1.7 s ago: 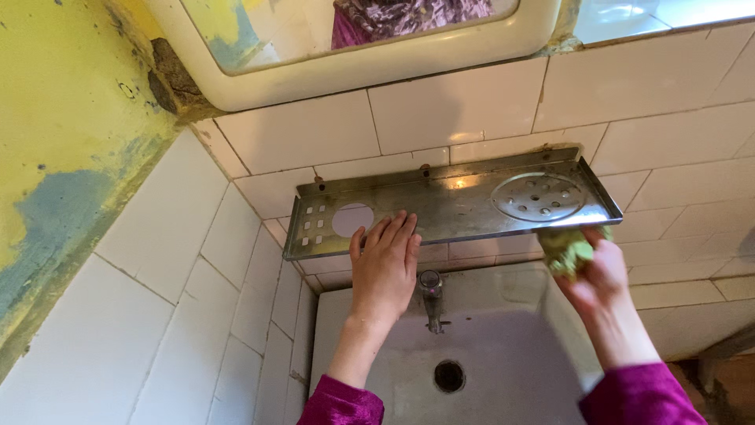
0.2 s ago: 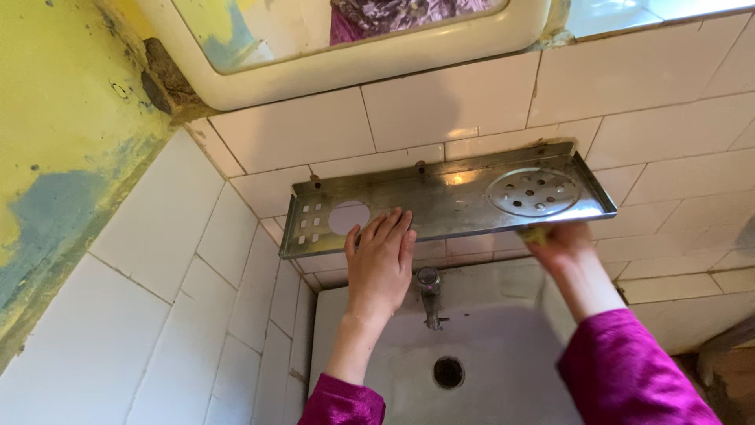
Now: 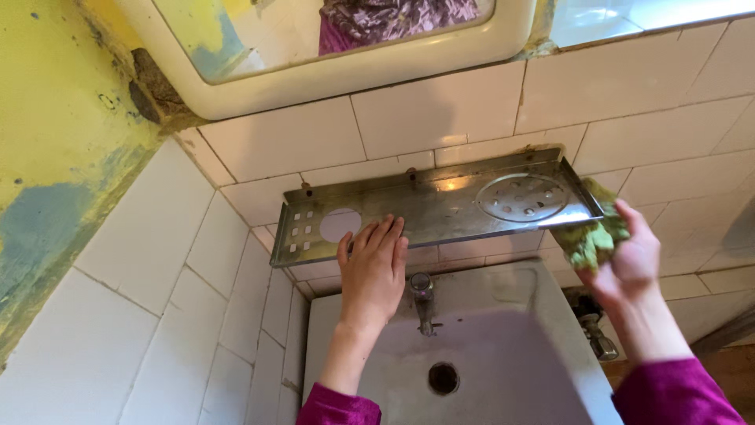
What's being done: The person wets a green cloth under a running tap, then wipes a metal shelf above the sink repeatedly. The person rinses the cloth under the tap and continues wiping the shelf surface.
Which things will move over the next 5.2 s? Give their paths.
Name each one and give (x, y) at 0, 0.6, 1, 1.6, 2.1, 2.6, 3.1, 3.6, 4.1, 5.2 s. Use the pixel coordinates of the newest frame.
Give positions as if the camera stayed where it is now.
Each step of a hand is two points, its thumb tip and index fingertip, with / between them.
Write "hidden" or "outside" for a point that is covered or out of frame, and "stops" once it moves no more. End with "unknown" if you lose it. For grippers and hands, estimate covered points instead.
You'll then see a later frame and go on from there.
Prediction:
green cloth: (589, 233) (591, 208) (601, 232) (617, 246) (599, 225) (586, 216) (589, 223) (571, 237) (489, 242) (552, 240)
right hand: (614, 208)/(585, 193) (568, 185)/(567, 207) (585, 164)/(572, 205) (594, 179)/(592, 224) (568, 168)/(563, 197) (577, 158)/(560, 181) (579, 174)/(553, 180) (578, 226)/(591, 216) (491, 244)/(490, 237) (555, 236)/(574, 230)

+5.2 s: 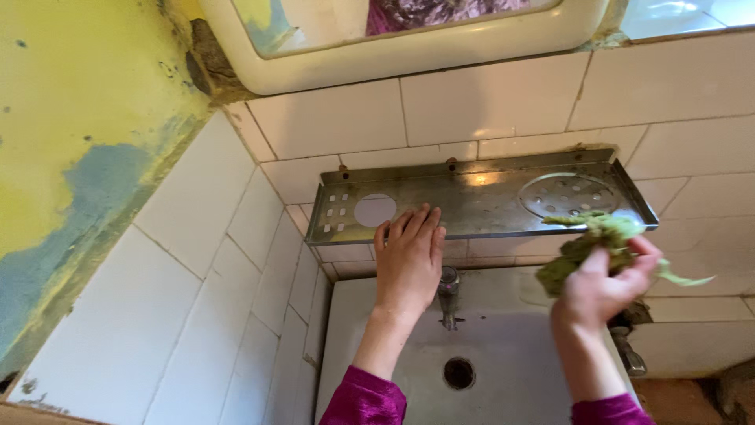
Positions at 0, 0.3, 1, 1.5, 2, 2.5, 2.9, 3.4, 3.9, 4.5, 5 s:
green cloth: (593, 246) (483, 250) (408, 250) (349, 255) (398, 255) (573, 242) (432, 250) (586, 242) (460, 248) (517, 245) (712, 178)
left hand: (440, 231)/(434, 211) (437, 230)/(433, 208) (341, 302)/(342, 285) (311, 292)/(304, 280) (311, 291)/(319, 273) (338, 267)/(328, 244) (399, 249)/(394, 232) (398, 243)/(395, 236) (399, 245)/(396, 238) stops
right hand: (597, 242)/(619, 237) (477, 245)/(483, 242) (394, 258)/(398, 243) (361, 223)/(340, 219) (419, 210)/(396, 199) (591, 221)/(578, 199) (457, 221)/(433, 214) (599, 217)/(582, 198) (482, 218)/(463, 209) (545, 209)/(516, 200) (716, 188)/(699, 174)

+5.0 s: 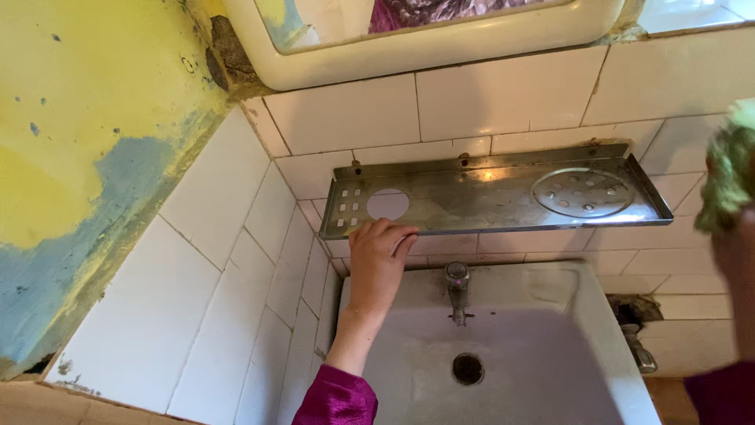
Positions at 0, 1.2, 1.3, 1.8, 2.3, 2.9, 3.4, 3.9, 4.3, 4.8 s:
green cloth: (729, 171) (482, 176) (420, 186) (590, 166) (394, 203) (383, 182) (384, 217) (629, 198) (575, 156) (584, 188)
left hand: (416, 237)/(413, 233) (420, 236)/(417, 231) (420, 235)/(418, 231) (417, 237)/(414, 232) (378, 239)/(378, 228) (326, 232)/(322, 217) (324, 228)/(325, 214) (329, 228)/(330, 210) stops
right hand: (732, 181)/(715, 168) (486, 199)/(481, 198) (430, 207)/(421, 199) (600, 188)/(590, 170) (409, 228)/(401, 218) (338, 185)/(342, 180) (394, 226)/(400, 225) (627, 194)/(637, 197) (587, 159)/(600, 154) (593, 191)/(595, 184)

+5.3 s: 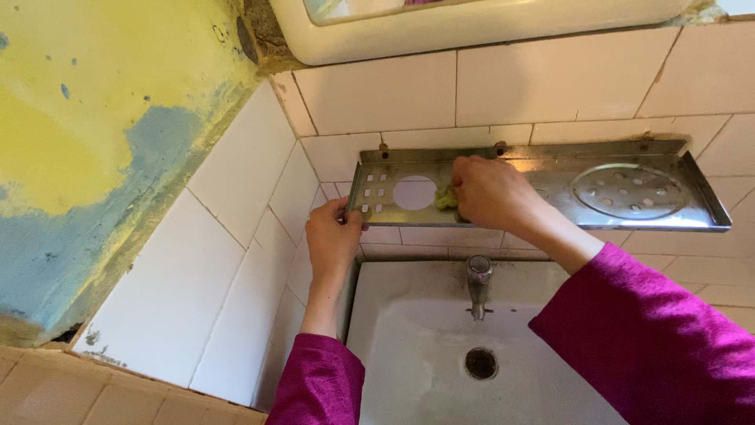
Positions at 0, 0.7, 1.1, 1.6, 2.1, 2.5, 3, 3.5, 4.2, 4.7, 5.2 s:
green cloth: (448, 198) (446, 197) (598, 170) (467, 175) (545, 177) (529, 168) (592, 192) (618, 157) (409, 171) (399, 182) (388, 193)
right hand: (462, 191)/(460, 186) (460, 195)/(460, 190) (608, 176)/(620, 166) (489, 170)/(491, 170) (554, 163)/(553, 153) (559, 167)/(554, 159) (532, 176)/(555, 152) (640, 155)/(643, 146) (423, 177)/(425, 157) (432, 167)/(439, 167) (353, 194)/(356, 194)

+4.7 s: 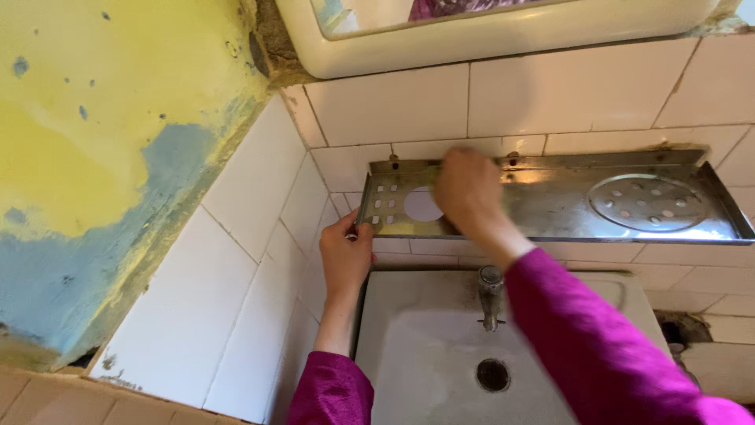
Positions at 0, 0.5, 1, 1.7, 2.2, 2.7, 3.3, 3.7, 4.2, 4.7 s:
green cloth: (413, 193) (403, 204) (392, 218) (675, 208) outside (744, 257) (733, 266) (494, 272) (719, 256) (471, 267)
right hand: (446, 178)/(454, 178) (367, 205)/(370, 205) (377, 234)/(375, 228) (640, 234)/(632, 231) (699, 185)/(698, 176) (732, 217)/(724, 211) outside (511, 250)/(516, 250) outside (476, 247)/(484, 244)

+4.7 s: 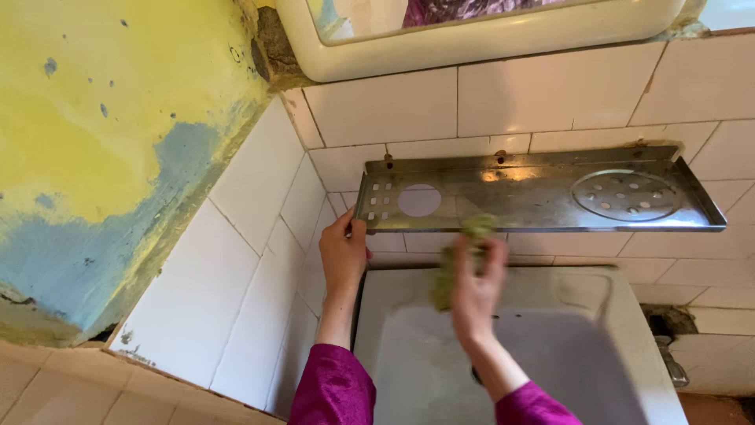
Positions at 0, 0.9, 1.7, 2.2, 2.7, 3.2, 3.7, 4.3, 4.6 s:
green cloth: (460, 260) (344, 243) (411, 233) (590, 238) (454, 246) (562, 237) (670, 243) (534, 314) (485, 328)
left hand: (358, 222)/(361, 202) (321, 266)/(346, 247) (336, 274)/(357, 258) (370, 267)/(392, 254) (390, 263)/(410, 251) (414, 257)/(434, 248) (448, 262)/(465, 255) (532, 307)/(541, 304) (467, 318)/(477, 312)
right hand: (463, 240)/(471, 238) (338, 253)/(341, 237) (424, 200)/(404, 203) (657, 197)/(622, 178) (524, 226)/(508, 225) (567, 198)/(556, 186) (711, 207)/(685, 185) (543, 290)/(528, 281) (525, 312)/(515, 303)

